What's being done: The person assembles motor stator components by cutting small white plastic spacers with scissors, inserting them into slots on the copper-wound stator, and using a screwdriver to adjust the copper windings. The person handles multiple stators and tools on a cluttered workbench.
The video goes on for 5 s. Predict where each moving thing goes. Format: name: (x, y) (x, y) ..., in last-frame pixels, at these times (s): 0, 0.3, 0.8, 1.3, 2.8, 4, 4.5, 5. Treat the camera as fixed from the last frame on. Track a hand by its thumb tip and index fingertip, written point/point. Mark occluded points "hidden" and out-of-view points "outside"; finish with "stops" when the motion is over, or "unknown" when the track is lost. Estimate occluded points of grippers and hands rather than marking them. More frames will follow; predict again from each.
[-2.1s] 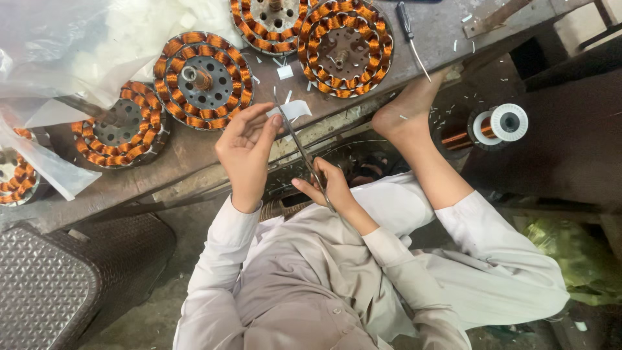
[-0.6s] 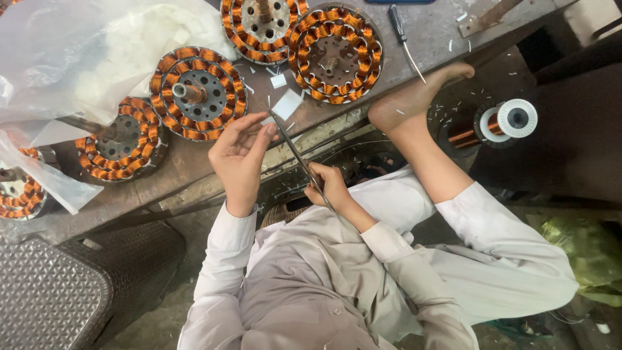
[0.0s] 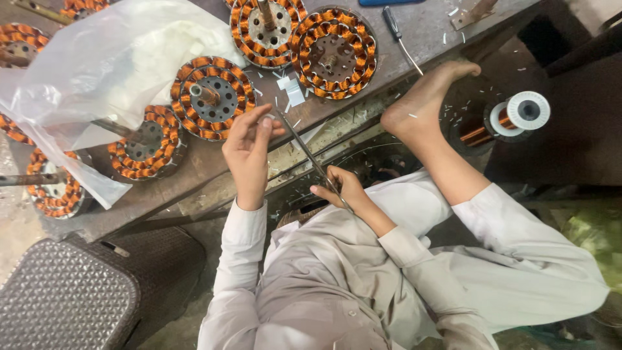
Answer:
large metal scissors: (320, 170) (319, 166) (317, 167) (335, 183) (377, 285) stops
small white plastic spacer: (266, 117) (279, 118) (281, 119) (270, 123) (451, 190) (438, 172) (437, 168) (426, 167)
left hand: (267, 120)/(266, 106) (278, 121)/(272, 110) (284, 123)/(278, 112) (265, 127)/(256, 112) (433, 192)/(445, 184) (422, 172)/(425, 159) (424, 168)/(428, 158) (407, 172)/(416, 161)
right hand: (312, 188)/(334, 187) (313, 188)/(335, 185) (322, 182)/(334, 183) (344, 209)/(362, 204) (457, 195)/(466, 188) (450, 182)/(461, 166) (438, 177)/(450, 162) (432, 170)/(440, 160)

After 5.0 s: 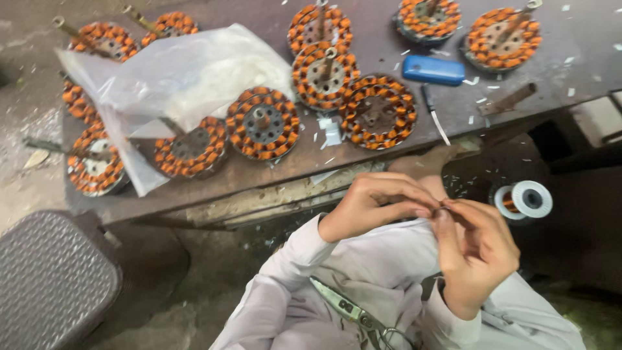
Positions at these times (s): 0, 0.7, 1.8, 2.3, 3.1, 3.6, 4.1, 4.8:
copper-wound stator: (377, 113) (377, 113) (377, 113) (377, 113) (377, 113) (386, 125) (386, 134) (390, 136)
small white plastic spacer: (438, 208) (436, 210) (437, 209) (428, 201) (414, 188) (415, 169) (427, 138) (412, 129)
left hand: (421, 209)/(430, 200) (427, 201)/(434, 195) (427, 203)/(424, 199) (429, 208)/(432, 202) (390, 144)/(389, 138) (395, 109)/(390, 86) (383, 126)/(389, 107) (394, 136)/(399, 118)
right hand: (442, 212)/(451, 204) (442, 209)/(453, 200) (443, 218)/(451, 209) (447, 203)/(453, 201) (420, 192)/(427, 184) (420, 174)/(427, 168) (432, 144)/(438, 140) (416, 144)/(418, 129)

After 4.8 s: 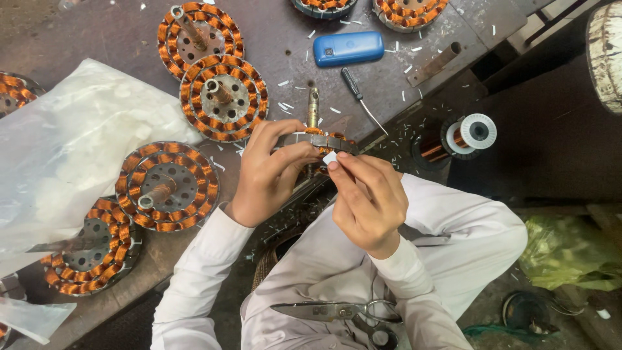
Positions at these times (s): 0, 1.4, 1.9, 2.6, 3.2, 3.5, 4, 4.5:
copper-wound stator: (313, 148) (316, 150) (314, 150) (324, 170) (322, 177) (321, 179) (320, 166) (318, 168)
small white plastic spacer: (330, 157) (334, 157) (335, 154) (329, 181) (325, 188) (324, 191) (323, 175) hidden
left hand: (314, 159)/(312, 146) (311, 161)/(318, 151) (320, 163)/(318, 150) (331, 190)/(319, 148) (325, 204)/(317, 158) (326, 206)/(314, 161) (324, 186)/(312, 143) (325, 182)/(307, 147)
right hand: (341, 170)/(336, 163) (344, 168)/(343, 160) (345, 164)/(335, 155) (309, 209)/(336, 154) (306, 215)/(334, 163) (308, 216)/(333, 167) (323, 185)/(334, 147) (326, 180)/(330, 153)

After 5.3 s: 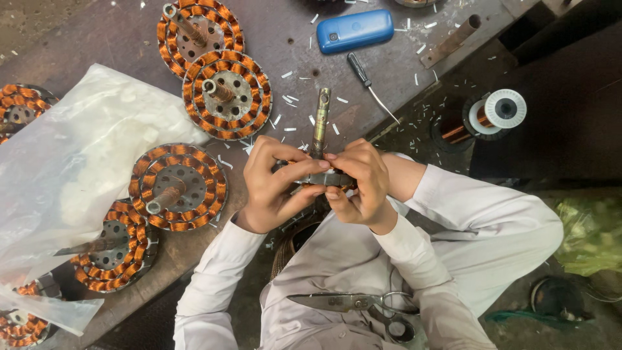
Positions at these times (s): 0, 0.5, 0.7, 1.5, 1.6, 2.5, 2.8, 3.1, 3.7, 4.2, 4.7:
copper-wound stator: (317, 176) (316, 178) (323, 174) (312, 158) (310, 157) (308, 157) (309, 154) (306, 154) (306, 159) stops
left hand: (327, 191)/(317, 163) (318, 195)/(319, 161) (317, 187)/(321, 159) (298, 164)/(296, 141) (297, 161)/(295, 138) (294, 156)/(294, 134) (295, 158)/(292, 130) (291, 158)/(289, 133) (296, 162)/(297, 133) (302, 171)/(298, 137) (304, 167)/(300, 136)
right hand: (324, 192)/(336, 160) (307, 202)/(327, 159) (313, 193)/(341, 155) (337, 177)/(347, 163) (335, 177)/(345, 162) (331, 185)/(338, 166) (332, 188)/(337, 162) (336, 184)/(332, 163) (340, 181)/(335, 168) (334, 180)/(344, 158) (333, 178)/(346, 156)

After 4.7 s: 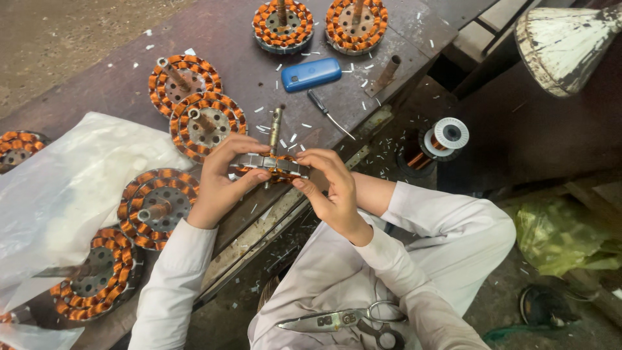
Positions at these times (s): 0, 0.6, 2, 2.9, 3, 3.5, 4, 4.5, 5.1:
large metal scissors: (349, 319) (349, 319) (349, 319) (349, 319) (349, 319) (349, 319) (344, 317) (283, 269) (274, 270)
copper-wound stator: (272, 166) (272, 169) (270, 169) (273, 150) (272, 150) stops
white plastic strip: hidden hidden hidden hidden hidden hidden (243, 179) (247, 200) (218, 216)
left hand: (269, 175)/(263, 150) (268, 177)/(261, 154) (273, 178)/(255, 147) (260, 157)/(243, 124) (262, 157)/(242, 124) (248, 178)/(234, 148) (262, 221)/(246, 191) (255, 220)/(257, 202) (213, 228)/(203, 222)
right hand: (295, 181)/(302, 160) (295, 180)/(302, 160) (290, 189)/(294, 161) (297, 172)/(308, 134) (295, 173)/(307, 133) (363, 326)/(358, 310) (388, 340)/(375, 318) (293, 292)/(313, 286) (282, 301)/(290, 285)

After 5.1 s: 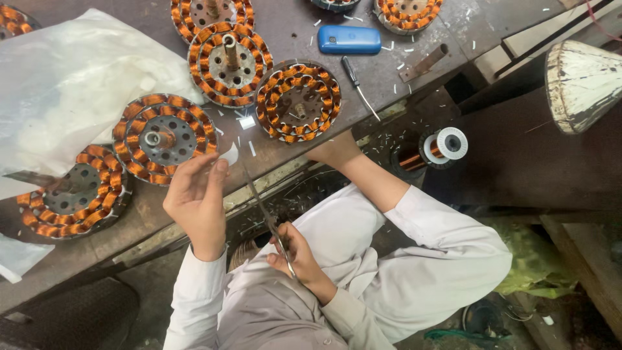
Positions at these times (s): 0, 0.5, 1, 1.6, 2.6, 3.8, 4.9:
large metal scissors: (272, 226) (269, 223) (270, 220) (271, 221) (267, 221) (267, 222) (349, 324)
white plastic strip: (229, 155) (242, 163) (245, 167) (240, 169) (238, 167) (243, 169) (299, 182)
left hand: (222, 167)/(212, 157) (236, 172)/(232, 160) (239, 174)/(233, 160) (240, 175)/(234, 161) (237, 173)/(233, 158) (240, 174)/(235, 160) (289, 196)/(296, 187)
right hand: (266, 258)/(275, 245) (257, 248)/(275, 248) (259, 247)/(273, 245) (260, 247)/(275, 247) (256, 247)/(273, 243) (254, 247)/(272, 242) (354, 229)/(362, 210)

